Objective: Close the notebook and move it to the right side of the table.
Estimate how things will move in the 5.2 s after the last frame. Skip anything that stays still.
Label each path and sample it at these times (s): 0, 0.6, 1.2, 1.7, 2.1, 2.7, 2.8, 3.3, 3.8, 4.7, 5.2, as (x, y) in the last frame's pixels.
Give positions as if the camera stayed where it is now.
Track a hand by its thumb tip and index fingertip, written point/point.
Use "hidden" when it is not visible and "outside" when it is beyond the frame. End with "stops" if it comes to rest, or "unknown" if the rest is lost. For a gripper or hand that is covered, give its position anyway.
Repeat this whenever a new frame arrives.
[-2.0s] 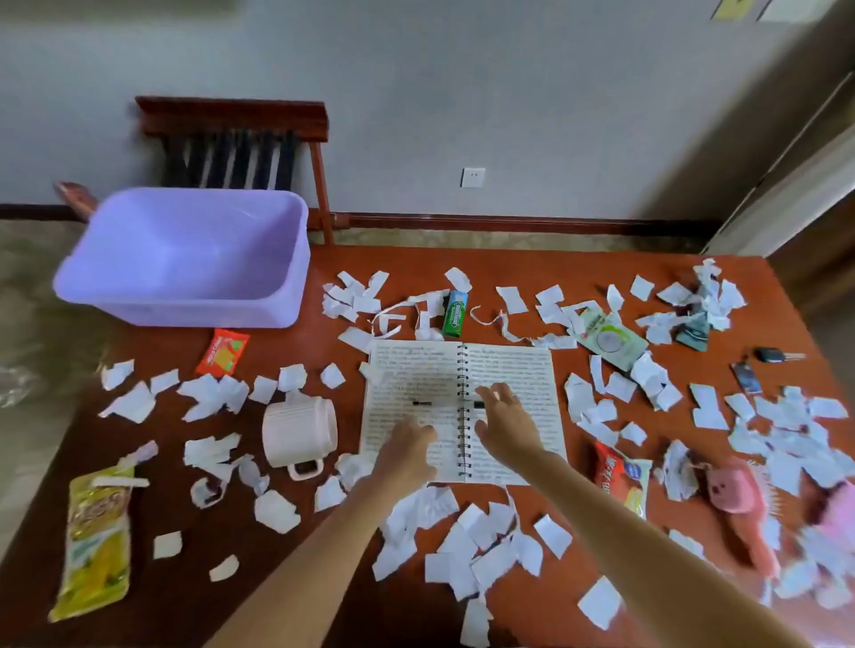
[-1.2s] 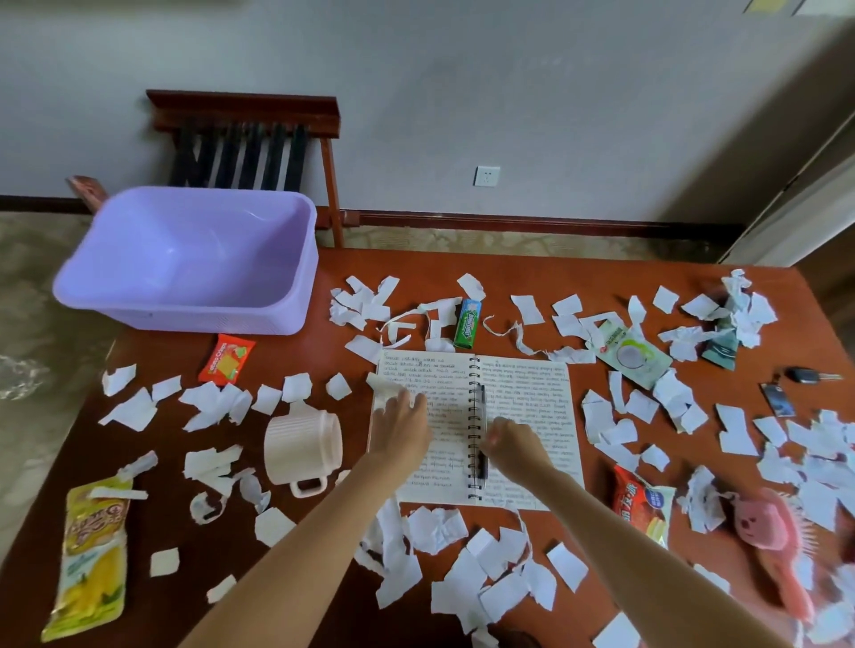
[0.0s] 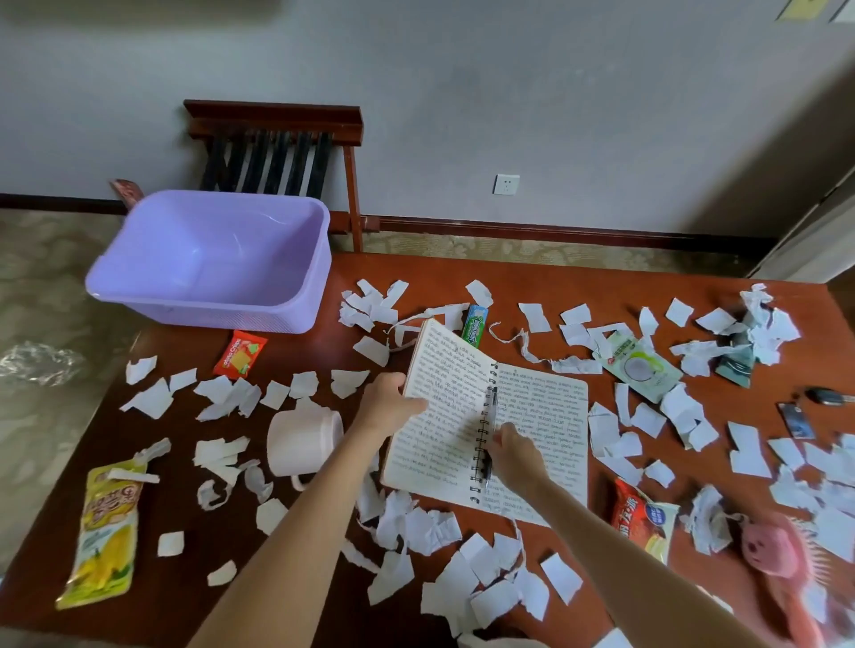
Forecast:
purple spiral notebook: (486, 425) (490, 446) (497, 441) (491, 438) (474, 433) (592, 433) (623, 439) (823, 469) outside outside (817, 470)
black and clear pen: (489, 433) (461, 439) hidden hidden hidden hidden hidden hidden hidden hidden hidden
left hand: (424, 400)/(421, 393) (457, 421)/(438, 440) (467, 444)/(445, 422) (478, 440)/(472, 431) (463, 439)/(454, 430) (573, 445)/(561, 430) (608, 450)/(602, 437) (819, 493)/(836, 479) outside outside (836, 481)/(815, 454)
right hand: (493, 433)/(495, 440) (472, 450)/(468, 445) (545, 456)/(550, 449) (534, 451)/(541, 448) (520, 446)/(519, 447) (664, 458)/(657, 454) (700, 464)/(693, 459) outside outside outside outside

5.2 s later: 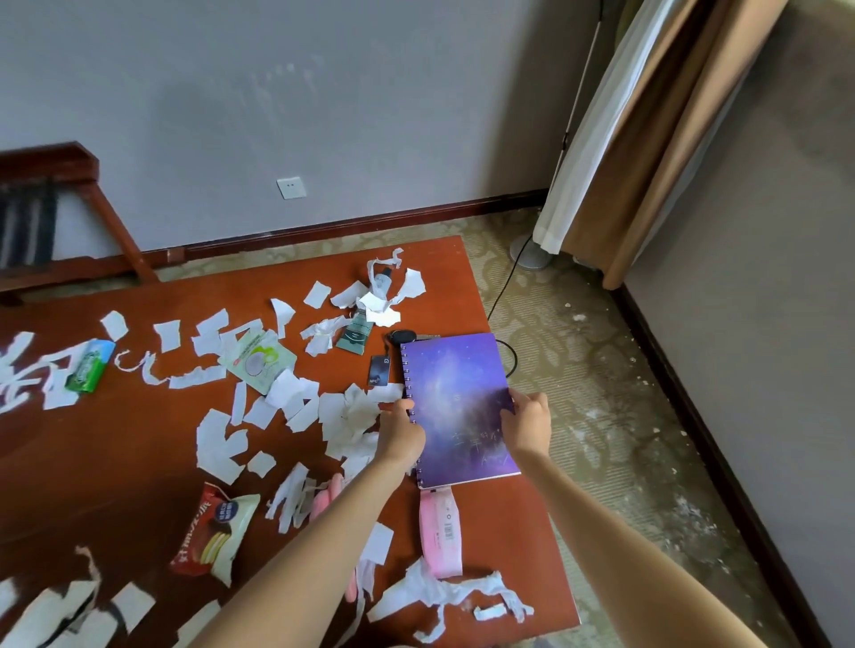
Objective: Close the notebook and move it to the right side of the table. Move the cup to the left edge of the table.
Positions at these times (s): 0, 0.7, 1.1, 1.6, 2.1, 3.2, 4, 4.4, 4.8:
purple spiral notebook: (461, 409) (460, 410) (474, 380) stops
left hand: (407, 425)/(411, 402) (405, 438)/(412, 408) (288, 419)/(300, 408) outside outside outside outside outside outside
right hand: (514, 416)/(504, 399) (511, 417)/(513, 398) (368, 398)/(368, 376) outside outside outside outside outside outside

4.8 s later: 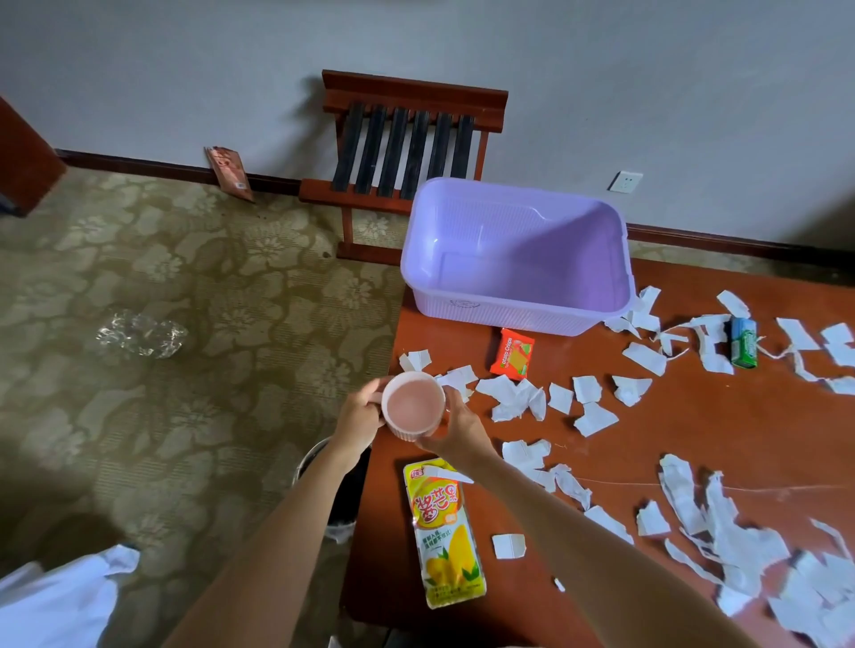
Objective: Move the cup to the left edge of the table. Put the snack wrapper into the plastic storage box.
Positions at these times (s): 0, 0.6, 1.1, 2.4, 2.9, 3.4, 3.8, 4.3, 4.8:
yellow snack pouch: (444, 532) (447, 530) (493, 475) (618, 322) (569, 257) (550, 296) (555, 298) (554, 292) (565, 280)
small orange snack packet: (512, 354) (512, 354) (512, 354) (553, 298) (499, 263) (512, 298) (522, 311) (526, 309) (526, 299)
left hand: (377, 403)/(396, 383) (429, 506)/(425, 507) (478, 443)/(478, 461) (550, 297)/(538, 298) (492, 256)/(486, 262) (499, 284)/(485, 272) (501, 290)/(498, 289) (524, 290)/(522, 300) (567, 240)/(573, 239)
right hand: (408, 436)/(434, 385) (471, 504)/(451, 468) (508, 465)/(501, 465) (655, 317)/(633, 324) (601, 246)/(595, 239) (547, 291)/(535, 261) (554, 295)/(549, 265) (556, 302)/(550, 299) (629, 282)/(610, 266)

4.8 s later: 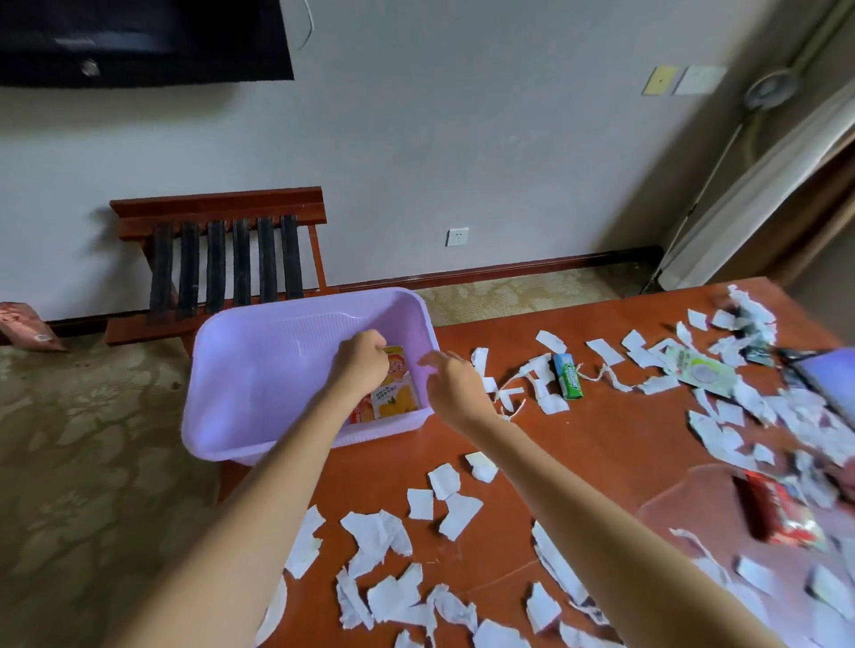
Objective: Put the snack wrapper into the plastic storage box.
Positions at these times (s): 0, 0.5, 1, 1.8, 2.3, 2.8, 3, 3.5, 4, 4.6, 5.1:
green and blue gum box: (568, 375) (568, 375) (579, 375) (711, 483) (698, 482) (587, 443) (475, 415) (343, 366) (364, 368) stops
red biscuit packet: (783, 510) (783, 510) (783, 510) (787, 516) (751, 514) (633, 435) (546, 399) (400, 342) (384, 359) (375, 397) (378, 403)
left hand: (372, 348)/(382, 342) (553, 421)/(554, 422) (595, 389)/(563, 363) (737, 509)/(718, 505) (720, 487)/(679, 480) (593, 437)/(574, 437) (476, 406)/(469, 416) (349, 365)/(341, 366) (371, 364)/(356, 366) (328, 375)/(339, 387) (337, 398)/(347, 403)
right hand: (439, 377)/(422, 361) (608, 467)/(583, 442) (665, 433)/(640, 417) (794, 513)/(790, 481) (777, 548)/(797, 495) (649, 472)/(649, 410) (556, 436)/(558, 374) (392, 356)/(410, 321) (383, 369)/(393, 347) (370, 403)/(374, 366) (396, 388)/(394, 372)

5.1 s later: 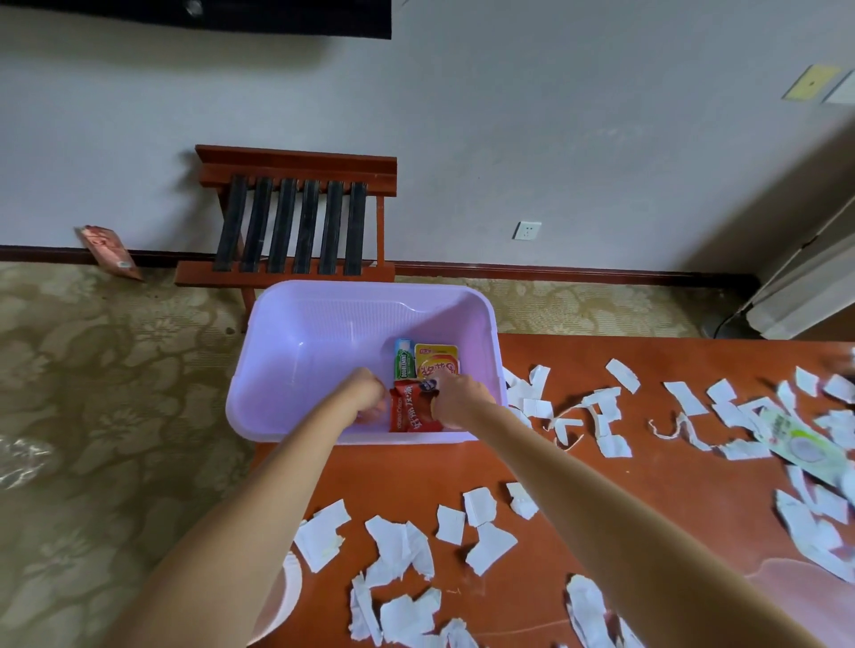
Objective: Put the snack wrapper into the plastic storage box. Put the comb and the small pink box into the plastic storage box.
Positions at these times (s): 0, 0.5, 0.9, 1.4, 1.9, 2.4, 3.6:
left hand: (378, 391)/(387, 400) (561, 410)/(592, 420) (849, 625)/(845, 619) outside outside outside outside/(850, 557)
right hand: (441, 395)/(440, 375) (657, 474)/(632, 451) outside outside outside outside outside

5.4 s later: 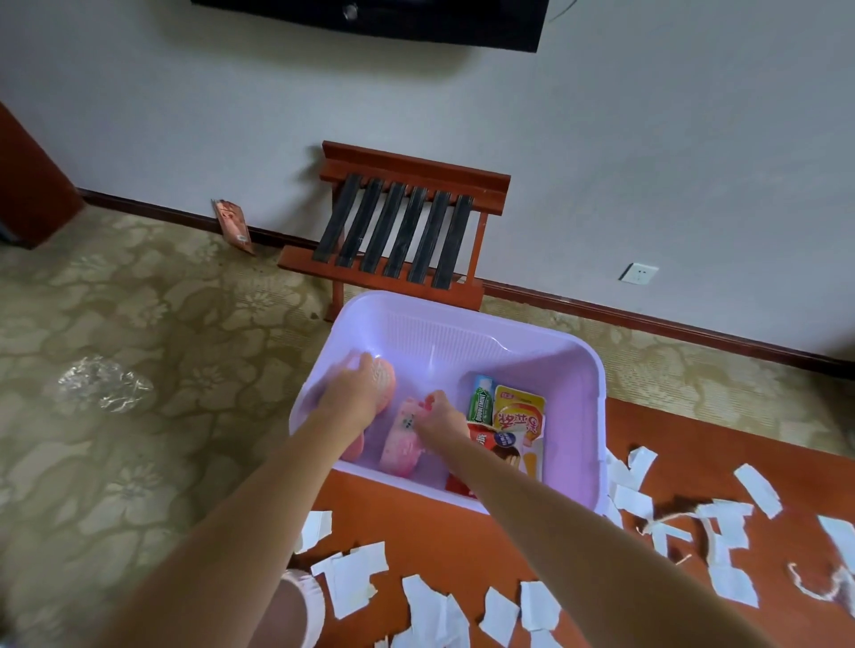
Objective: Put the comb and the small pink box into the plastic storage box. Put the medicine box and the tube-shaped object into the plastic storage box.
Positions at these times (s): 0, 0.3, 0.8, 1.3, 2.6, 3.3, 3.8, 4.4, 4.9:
small pink box: (405, 436) (389, 435) (388, 424) (387, 413) (387, 413) (387, 413) (387, 413) hidden hidden
light green sachet: outside outside outside outside outside outside outside (553, 458) (436, 413)
dark green tube: outside outside outside outside outside outside outside (722, 519) (528, 414)
left hand: (377, 362)/(362, 371) (375, 383)/(361, 373) (474, 349)/(461, 333) outside outside outside outside (534, 469)/(518, 464) (405, 394)/(403, 397)
right hand: (424, 413)/(426, 403) (413, 421)/(404, 390) (559, 398)/(546, 364) outside outside outside outside (756, 579)/(779, 616) (534, 436)/(545, 456)

